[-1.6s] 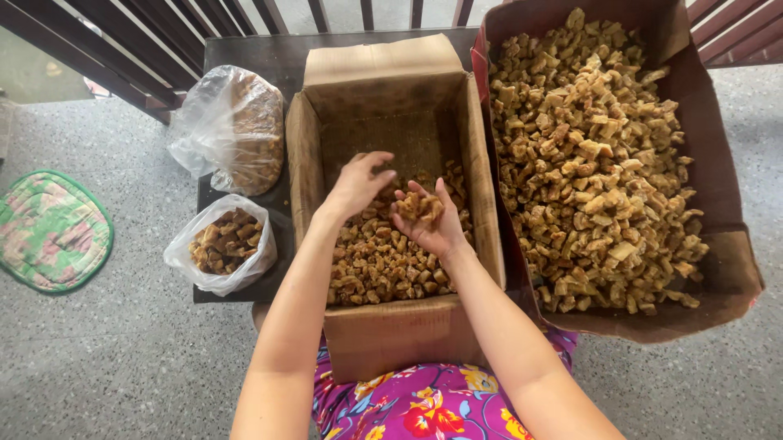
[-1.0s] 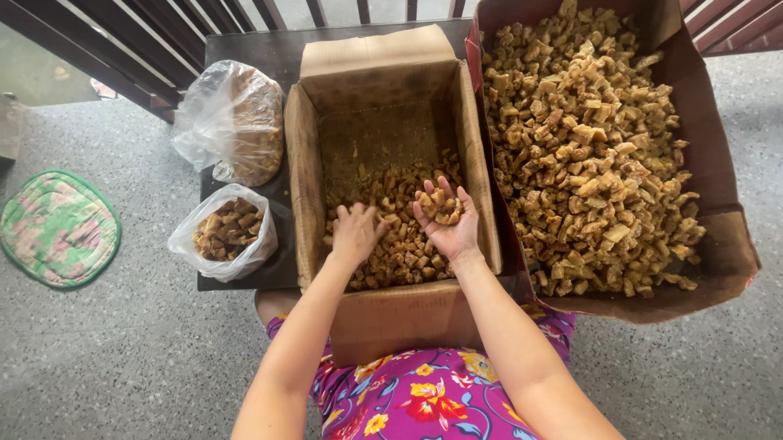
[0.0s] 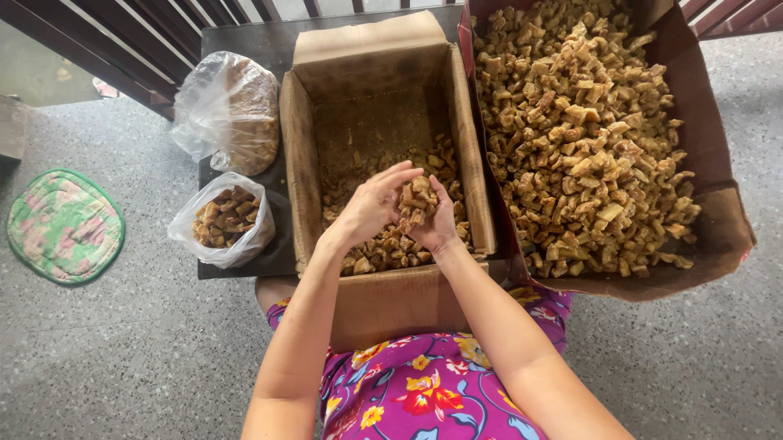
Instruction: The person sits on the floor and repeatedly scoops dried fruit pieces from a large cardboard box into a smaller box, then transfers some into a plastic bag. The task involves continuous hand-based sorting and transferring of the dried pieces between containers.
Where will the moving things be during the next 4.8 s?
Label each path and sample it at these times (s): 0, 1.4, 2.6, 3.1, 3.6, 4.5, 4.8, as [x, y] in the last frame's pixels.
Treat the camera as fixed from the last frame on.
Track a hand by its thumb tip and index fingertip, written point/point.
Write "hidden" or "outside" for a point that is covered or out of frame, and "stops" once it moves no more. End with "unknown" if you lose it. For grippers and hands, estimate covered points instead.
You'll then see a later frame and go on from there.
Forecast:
handful of golden dried fruit pieces: [417, 200] [419, 201] [449, 192] hidden hidden hidden hidden
left hand: [386, 206]/[417, 173] [372, 211]/[382, 204] [360, 228]/[356, 215] [358, 222]/[350, 209] [389, 268]/[355, 217] [355, 254]/[346, 206] [384, 231]/[364, 191]
right hand: [433, 176]/[405, 175] [432, 180]/[410, 173] [460, 169]/[442, 171] [693, 86]/[694, 92] [419, 269]/[427, 219] [438, 252]/[427, 201] [405, 229]/[400, 188]

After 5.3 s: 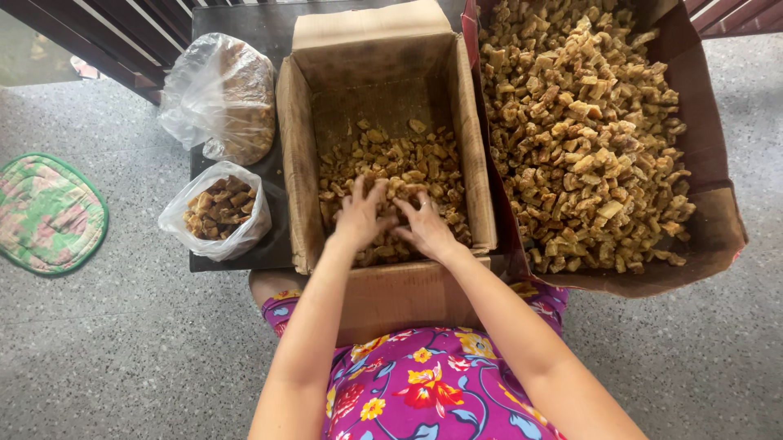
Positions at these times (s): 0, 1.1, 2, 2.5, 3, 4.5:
handful of golden dried fruit pieces: hidden [422, 194] [434, 184] [420, 190] [413, 194] [436, 189]
left hand: [392, 214]/[381, 180] [372, 182]/[370, 172] [366, 206]/[364, 188] [402, 164]/[407, 156] [384, 170]/[387, 169] [388, 166]/[387, 135]
right hand: [397, 229]/[398, 198] [447, 167]/[423, 172] [461, 161]/[431, 156] [436, 167]/[400, 164] [426, 169]/[399, 168] [460, 167]/[442, 163]

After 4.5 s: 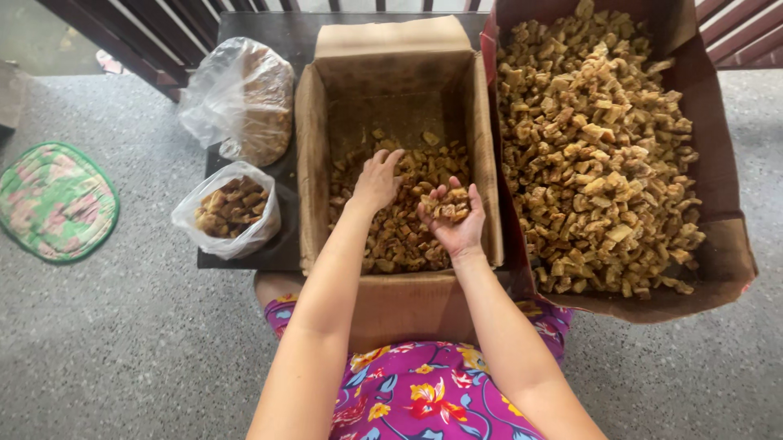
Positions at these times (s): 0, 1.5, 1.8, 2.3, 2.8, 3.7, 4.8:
handful of golden dried fruit pieces: [448, 205] [429, 212] [431, 212] [548, 179] hidden hidden hidden
left hand: [400, 180]/[401, 149] [395, 174]/[402, 162] [360, 225]/[359, 211] [366, 230]/[363, 218] [396, 238]/[389, 209] [375, 222]/[370, 222] [424, 191]/[425, 176]
right hand: [473, 184]/[455, 180] [457, 183]/[425, 180] [455, 184]/[426, 182] [581, 154]/[557, 157] [527, 185]/[527, 170] [444, 240]/[447, 211] [451, 182]/[415, 184]

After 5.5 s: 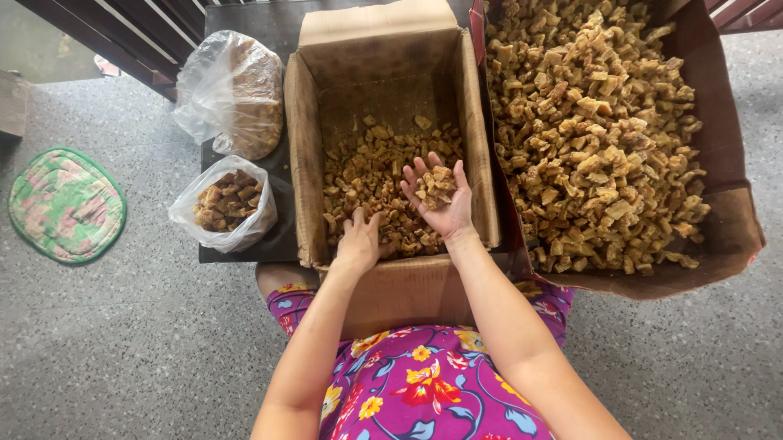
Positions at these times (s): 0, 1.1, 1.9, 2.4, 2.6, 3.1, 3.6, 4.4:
handful of golden dried fruit pieces: [436, 187] [424, 195] [425, 193] [422, 195] [421, 194] [444, 188] [442, 189] [426, 191]
left hand: [390, 246]/[375, 212] [375, 183]/[386, 186] [387, 185]/[394, 188] [389, 167]/[394, 166] [374, 156]/[392, 151] [393, 206]/[388, 193] [372, 239]/[376, 217] [377, 180]/[383, 164]
right hand: [461, 161]/[435, 157] [438, 172]/[420, 170] [442, 167]/[418, 160] [446, 163]/[409, 162] [451, 164]/[411, 167] [454, 167]/[445, 158] [453, 166]/[441, 159] [447, 162]/[425, 158]

